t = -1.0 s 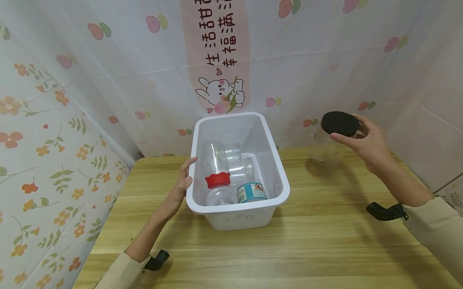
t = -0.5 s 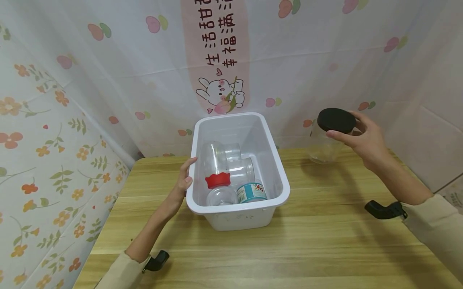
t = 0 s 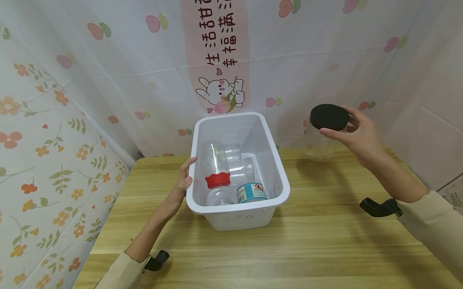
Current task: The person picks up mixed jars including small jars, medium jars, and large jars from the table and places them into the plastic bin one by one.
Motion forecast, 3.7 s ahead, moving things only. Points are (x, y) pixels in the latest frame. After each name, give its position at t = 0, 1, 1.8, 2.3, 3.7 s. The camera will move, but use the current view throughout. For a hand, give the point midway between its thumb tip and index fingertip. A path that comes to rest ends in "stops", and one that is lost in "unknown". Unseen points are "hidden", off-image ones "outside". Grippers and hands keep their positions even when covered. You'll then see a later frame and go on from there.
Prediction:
clear jar with black lid: (323, 132) (309, 122) (295, 116) (281, 113) (248, 120)
right hand: (334, 119) (312, 111) (292, 109) (278, 106) (241, 117)

